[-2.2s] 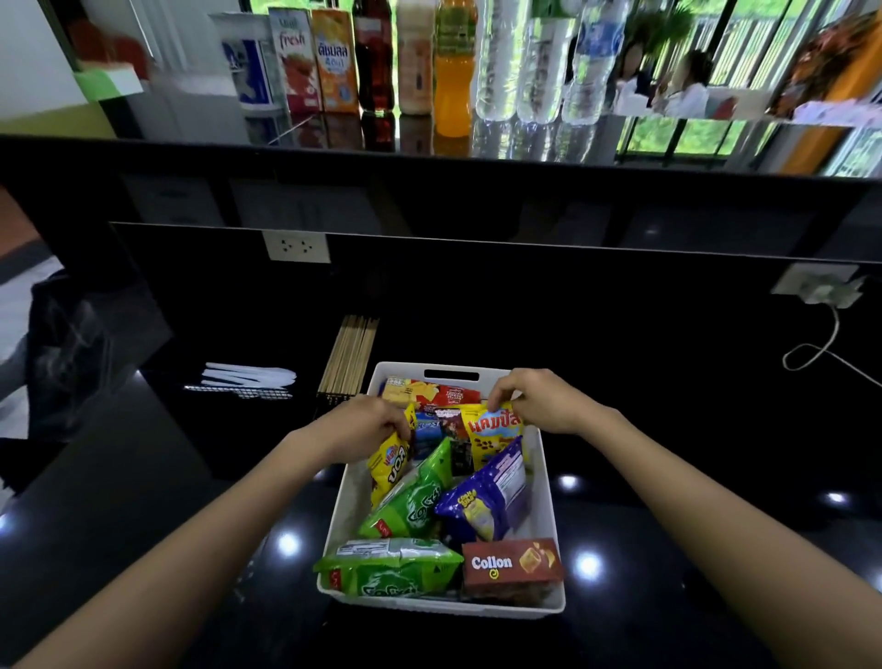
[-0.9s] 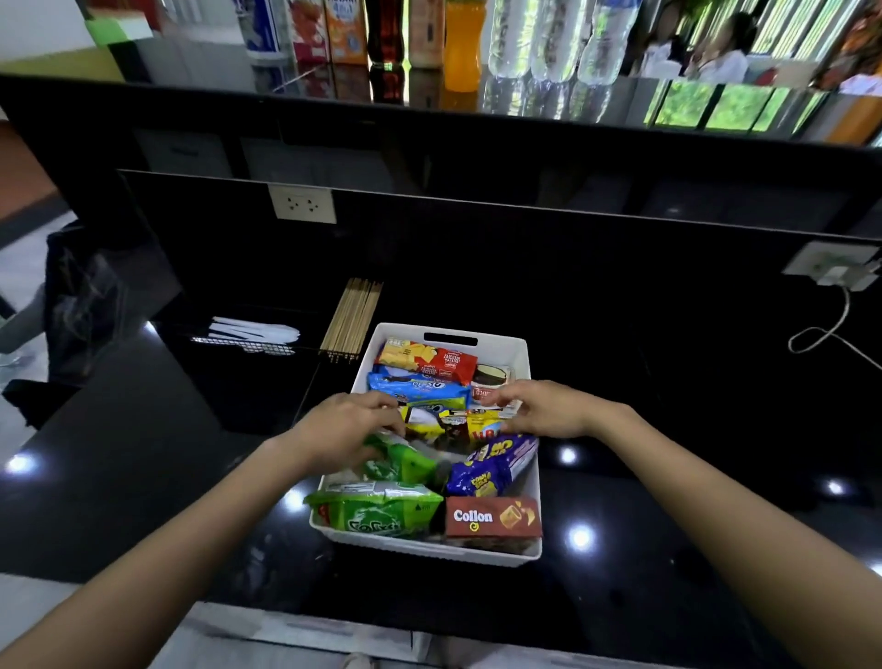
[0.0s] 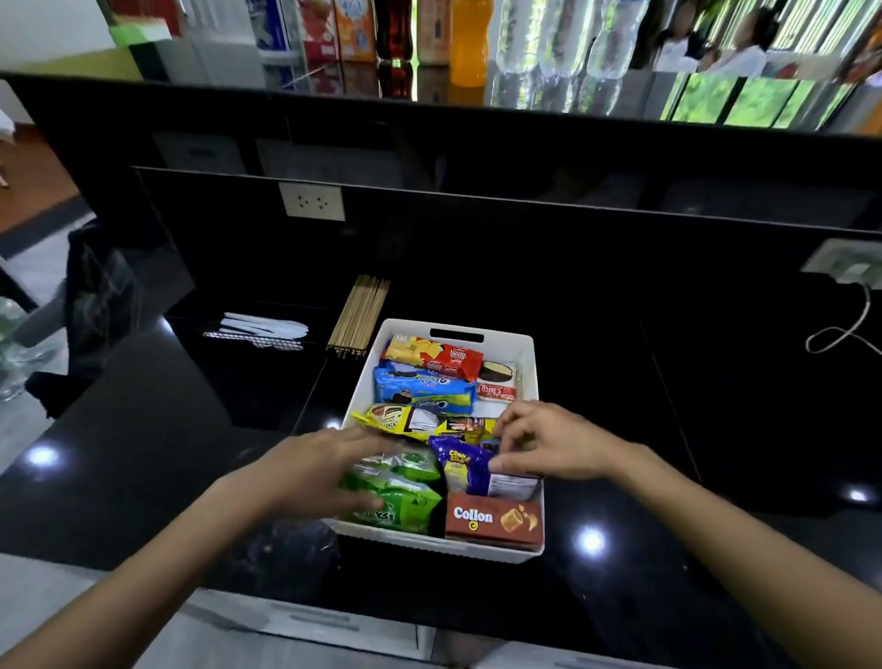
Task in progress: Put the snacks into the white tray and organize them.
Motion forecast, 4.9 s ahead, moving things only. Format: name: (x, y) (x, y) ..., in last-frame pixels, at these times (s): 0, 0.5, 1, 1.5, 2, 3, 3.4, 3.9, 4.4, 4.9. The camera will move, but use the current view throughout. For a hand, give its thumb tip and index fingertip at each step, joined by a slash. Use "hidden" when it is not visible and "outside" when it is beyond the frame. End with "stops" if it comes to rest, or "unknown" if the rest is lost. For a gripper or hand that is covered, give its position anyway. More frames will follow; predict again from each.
red and yellow cracker pack: (433, 357) (433, 357) (427, 351) (466, 342) (494, 326) (498, 332) (468, 354) (465, 359) (462, 361) (480, 355)
blue Oreo pack: (423, 388) (446, 389) (450, 403) (426, 395) stops
blue wafer pack: (438, 403) (438, 403) (438, 403) (438, 363) (438, 369) (411, 370) (432, 382) (430, 381) (432, 383) (436, 362)
left hand: (387, 502)/(412, 442) (433, 392)/(435, 365) (441, 400)/(430, 397) (421, 389)/(426, 358) (431, 391)/(439, 348) (465, 390)/(463, 357) (418, 389)/(416, 362) (395, 374)/(418, 360) (413, 395)/(413, 356) (420, 365)/(416, 329)
right hand: (488, 463)/(505, 461) (479, 383)/(482, 406) (449, 368)/(452, 336) (484, 358)/(483, 330) (513, 344)/(517, 313) (516, 354)/(523, 322) (493, 371)/(490, 338) (494, 380)/(481, 345) (495, 380)/(480, 348) (500, 361)/(492, 342)

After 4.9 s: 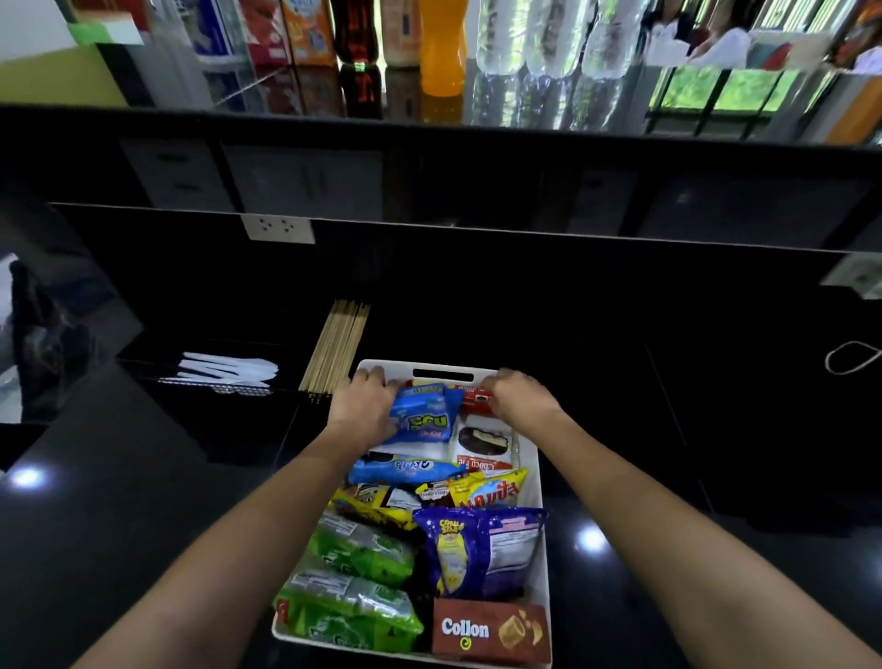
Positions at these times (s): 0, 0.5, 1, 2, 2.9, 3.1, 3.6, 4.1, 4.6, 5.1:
white plastic tray: (425, 513) (425, 513) (425, 513) (425, 513) (426, 511) (425, 512) (425, 519) (417, 539) (408, 541) (388, 550)
small yellow snack bag: (376, 505) (376, 505) (376, 505) (384, 513) (334, 542) stops
yellow and brown snack bag with red lettering: (477, 490) (477, 490) (477, 490) (474, 484) (447, 521) stops
blue Oreo pack: (405, 469) (405, 469) (424, 457) (369, 459) stops
blue wafer pack: (420, 412) (425, 409) (389, 414) stops
left hand: (403, 413)/(397, 370) (415, 404)/(411, 364) (398, 459)/(415, 425) (388, 539)/(411, 472) (344, 442)/(327, 408) (344, 473)/(361, 469) (310, 541)/(341, 526) (309, 561)/(335, 539) (291, 532)/(316, 521) (255, 563)/(282, 535)
right hand: (493, 404)/(483, 380) (471, 424)/(472, 408) (482, 452)/(475, 408) (483, 462)/(475, 435) (513, 439)/(523, 406) (526, 435)/(511, 429) (531, 504)/(510, 495) (507, 585)/(501, 545) (506, 547)/(485, 533) (511, 530)/(489, 513)

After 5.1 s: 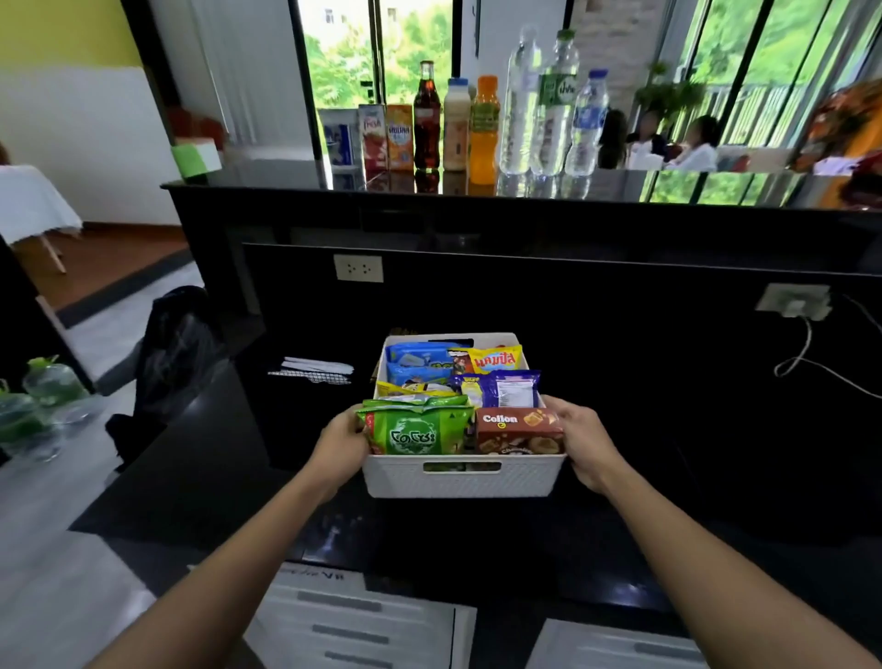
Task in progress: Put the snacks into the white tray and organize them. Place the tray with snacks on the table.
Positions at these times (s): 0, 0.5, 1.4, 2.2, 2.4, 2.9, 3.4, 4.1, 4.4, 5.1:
white plastic tray: (459, 423) (276, 400) (184, 144) (224, 159) (217, 156) (221, 156) stops
brown Collon box: (518, 430) (518, 430) (518, 430) (518, 430) (518, 430) (518, 430) (518, 430) (260, 129) (253, 119) (245, 122)
green snack bag: (415, 428) (415, 428) (415, 428) (415, 428) (415, 428) (415, 428) (415, 428) (185, 114) (145, 96) (77, 44)
left hand: (378, 432)/(394, 416) (167, 431)/(194, 414) (69, 116)/(84, 113) (144, 119)/(157, 122) (124, 122)/(150, 130) (140, 131)/(165, 136) (126, 104)/(125, 101) (185, 95)/(189, 98) (167, 66)/(164, 98) (125, 59)/(126, 44)
right hand: (533, 403)/(519, 401) (353, 349)/(345, 348) (269, 116)/(273, 129) (286, 125)/(279, 136) (268, 116)/(274, 112) (260, 137)/(277, 113) (263, 114)/(271, 95) (237, 119)/(242, 106) (236, 106)/(236, 87) (241, 111)/(235, 93)

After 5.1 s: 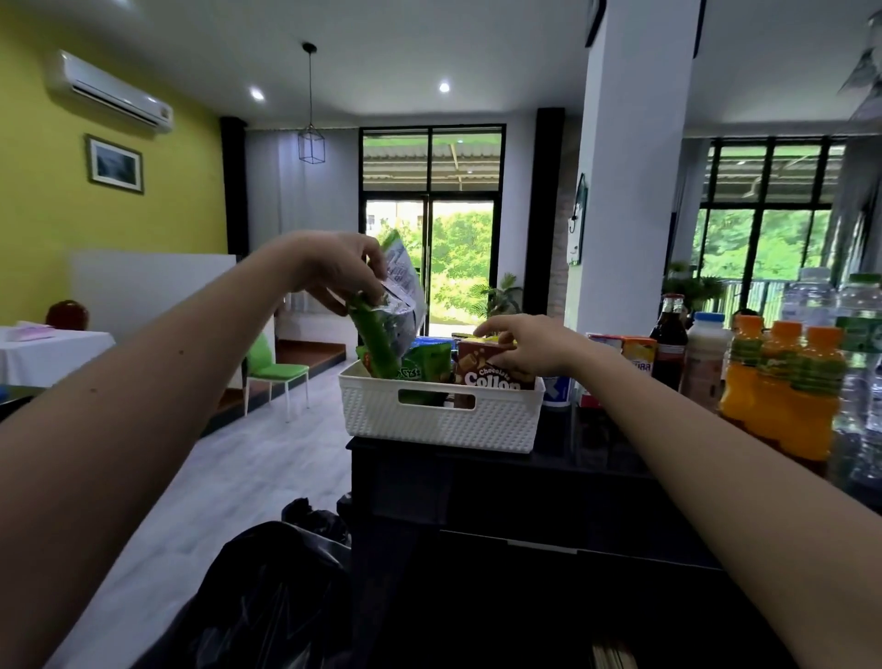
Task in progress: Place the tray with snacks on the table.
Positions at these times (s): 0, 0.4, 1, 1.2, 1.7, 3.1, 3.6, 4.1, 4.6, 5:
brown Collon box: (493, 370) (495, 345) (515, 353) (516, 363) (494, 376) stops
green snack bag: (390, 306) (403, 344) (413, 361) stops
green snack bag: (425, 361) hidden hidden hidden (415, 336) (409, 311) (395, 313) (404, 312) (417, 315) (419, 327)
purple snack bag: (485, 351) (485, 351) (485, 351) (485, 351) hidden (491, 306) (500, 303) (500, 314) (509, 312) (492, 308)
left hand: (376, 301)/(384, 284) (368, 314)/(396, 311) (389, 344)/(398, 331) (414, 316)/(407, 316) (416, 334)/(430, 343) (397, 296)/(413, 290) (393, 285)/(401, 283) (388, 276)/(390, 276) (405, 281)/(408, 281) (402, 309)/(403, 311)
right hand: (489, 356)/(474, 332) (498, 309)/(494, 284) (526, 326)/(494, 336) (497, 333)/(503, 337) (491, 370)/(474, 347) (492, 280)/(490, 271) (489, 281)/(494, 274) (486, 294)/(484, 288) (504, 292)/(490, 287) (502, 290)/(500, 279)

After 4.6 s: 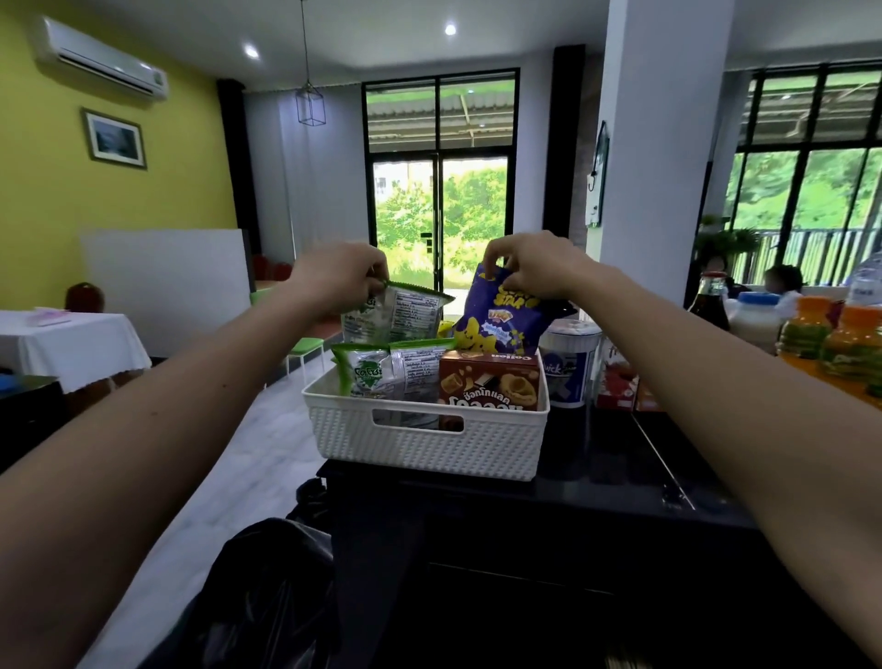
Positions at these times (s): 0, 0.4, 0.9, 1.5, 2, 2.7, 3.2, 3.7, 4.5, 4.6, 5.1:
green snack bag: (397, 314) (403, 327) (391, 317) (388, 328) (419, 329) hidden hidden hidden hidden hidden hidden
purple snack bag: (504, 313) (484, 308) (501, 312) (494, 336) (502, 323) (488, 336) (500, 347) stops
small yellow snack bag: (416, 328) (416, 328) (416, 328) (416, 328) (416, 328) (416, 328) (416, 328) (432, 328) (388, 314) (394, 318) (410, 325)
yellow and brown snack bag with red lettering: hidden hidden hidden hidden hidden hidden hidden (495, 337) (492, 313) (480, 322) (473, 335)
left hand: (381, 274)/(386, 273) (380, 307)/(383, 308) (359, 302)/(366, 302) (359, 324)/(369, 331) (407, 384)/(428, 336) (426, 385)/(390, 375) (431, 285)/(412, 312) (420, 326)/(430, 314) (375, 279)/(400, 281) (378, 291)/(396, 289) (403, 299)/(407, 297)
right hand: (502, 281)/(485, 275) (499, 281)/(497, 266) (514, 289)/(525, 289) (509, 334)/(521, 324) (506, 316)/(511, 302) (495, 315)/(497, 327) (509, 286)/(506, 303) (479, 322)/(481, 318) (511, 272)/(503, 279) (508, 295)/(504, 294) (479, 321)/(466, 307)

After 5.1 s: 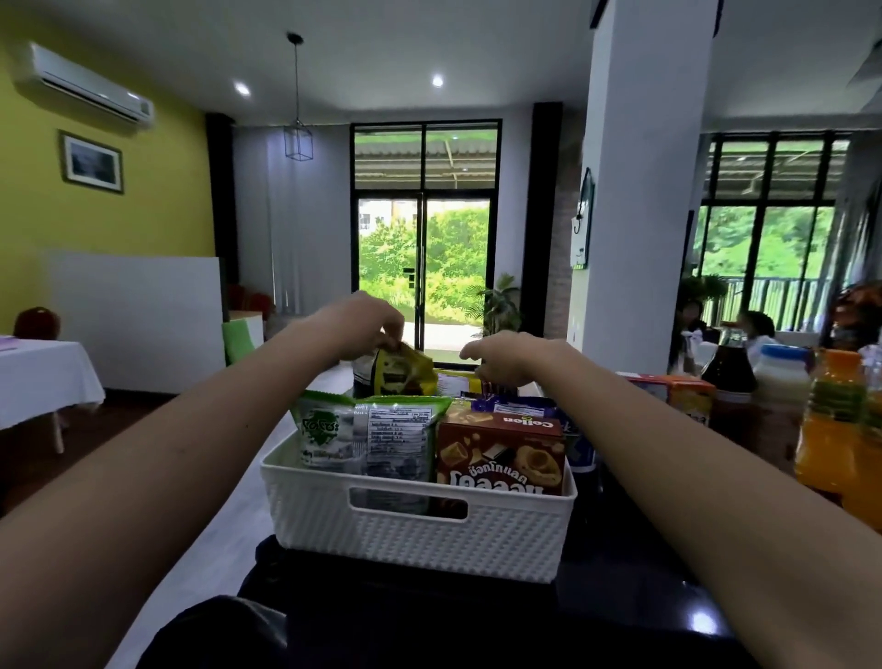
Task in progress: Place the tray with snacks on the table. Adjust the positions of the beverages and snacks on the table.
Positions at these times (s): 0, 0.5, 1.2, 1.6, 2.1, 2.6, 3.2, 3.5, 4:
yellow and brown snack bag with red lettering: (469, 385) (499, 373) (467, 387) hidden hidden hidden hidden hidden hidden
orange drink carton: (686, 400) (686, 400) (686, 400) (686, 400) (686, 400) (686, 400) (686, 400) (683, 429) (694, 433)
left hand: (391, 342)/(395, 340) (376, 350)/(378, 354) (393, 389)/(393, 389) (404, 351)/(400, 353) (583, 418)/(581, 388) (712, 544)/(639, 498) (662, 427)/(644, 406) (651, 380)/(624, 364) (669, 387)/(650, 369)
right hand: (477, 369)/(461, 352) (463, 360)/(464, 362) (472, 373)/(462, 382) (524, 375)/(521, 388) (692, 347)/(666, 351) (704, 366)/(677, 358) (670, 393)/(666, 382) (685, 396)/(667, 371) (693, 401)/(673, 370)

